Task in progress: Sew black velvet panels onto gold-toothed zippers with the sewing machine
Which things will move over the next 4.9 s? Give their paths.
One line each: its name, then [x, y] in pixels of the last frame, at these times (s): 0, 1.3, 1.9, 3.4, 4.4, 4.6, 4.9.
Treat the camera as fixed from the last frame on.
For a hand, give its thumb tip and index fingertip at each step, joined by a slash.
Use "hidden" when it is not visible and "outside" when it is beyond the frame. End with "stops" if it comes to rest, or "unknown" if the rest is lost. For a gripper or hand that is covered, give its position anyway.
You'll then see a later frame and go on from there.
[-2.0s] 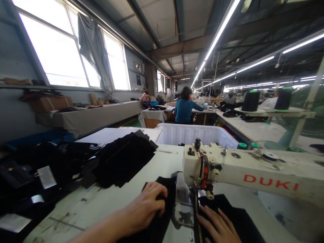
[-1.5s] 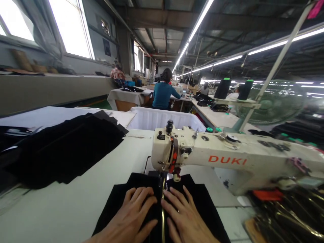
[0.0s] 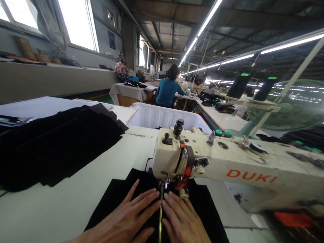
plain black velvet panel: [127, 208] [130, 204] [129, 213] outside outside outside outside
black velvet panel with leather patch: [193, 216] [194, 213] [195, 218] outside outside outside outside
gold-toothed black zipper: [161, 216] [163, 214] [162, 223] outside [164, 239] outside outside
left hand: [149, 229]/[168, 205] [151, 222]/[168, 197] [151, 216]/[167, 191] outside outside outside outside
right hand: [163, 217]/[161, 202] [168, 209]/[163, 196] [168, 206]/[161, 192] unknown

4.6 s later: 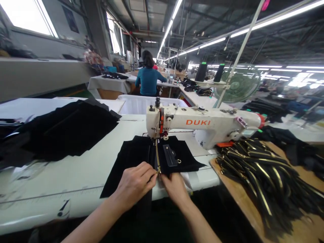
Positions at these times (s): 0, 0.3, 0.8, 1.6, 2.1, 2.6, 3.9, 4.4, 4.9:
plain black velvet panel: [130, 164] [129, 165] [130, 166] [130, 167] [132, 158] [133, 150] [136, 142] [136, 143] [135, 138]
black velvet panel with leather patch: [177, 159] [178, 163] [178, 163] [176, 162] [176, 158] [175, 152] [176, 145] stops
gold-toothed black zipper: [157, 157] [157, 164] [158, 163] [157, 161] [156, 159] [155, 152] [155, 145] stops
left hand: [155, 175]/[156, 177] [157, 188]/[158, 186] [136, 192]/[155, 176] [138, 199]/[160, 182] unknown

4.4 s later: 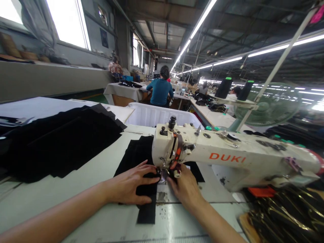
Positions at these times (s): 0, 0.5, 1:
plain black velvet panel: [137, 169] [137, 162] [136, 162]
left hand: [148, 200]/[162, 179] [153, 181]/[161, 178] [151, 184]/[164, 180]
right hand: [170, 175]/[169, 167] [163, 178]/[161, 178] [163, 179]/[160, 178]

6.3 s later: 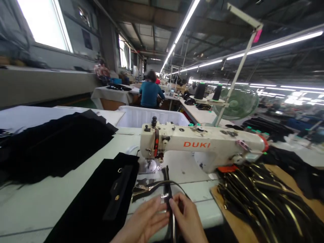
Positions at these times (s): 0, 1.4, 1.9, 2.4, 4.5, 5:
gold-toothed black zipper: [158, 185] hidden hidden hidden hidden [156, 200]
gold-toothed black zipper: [171, 209] outside outside outside [268, 232] hidden
right hand: [171, 200]/[173, 209] [282, 222]/[285, 238] [270, 211]/[272, 222] [257, 199]/[256, 204] [252, 200]/[254, 196] [159, 185]/[152, 178]

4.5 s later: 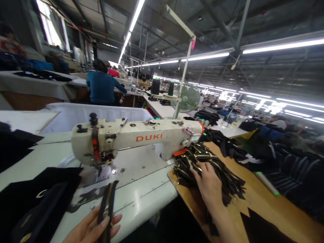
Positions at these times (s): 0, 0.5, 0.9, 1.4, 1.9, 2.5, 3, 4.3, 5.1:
black velvet panel with leather patch: [35, 209] [35, 209] [18, 238] [70, 219] [75, 217] [67, 216] [67, 214] [68, 205] [53, 228]
gold-toothed black zipper: hidden [109, 207] [105, 206] [105, 202] [106, 205] [105, 203] [105, 200] [107, 193] [103, 214]
right hand: [195, 171]/[196, 167] [115, 189]/[105, 185] [108, 194]/[100, 186] [106, 199]/[100, 190] [107, 197]/[99, 188] [105, 199]/[102, 186] [105, 198]/[102, 186] [106, 188]/[105, 174] [122, 196]/[104, 189]

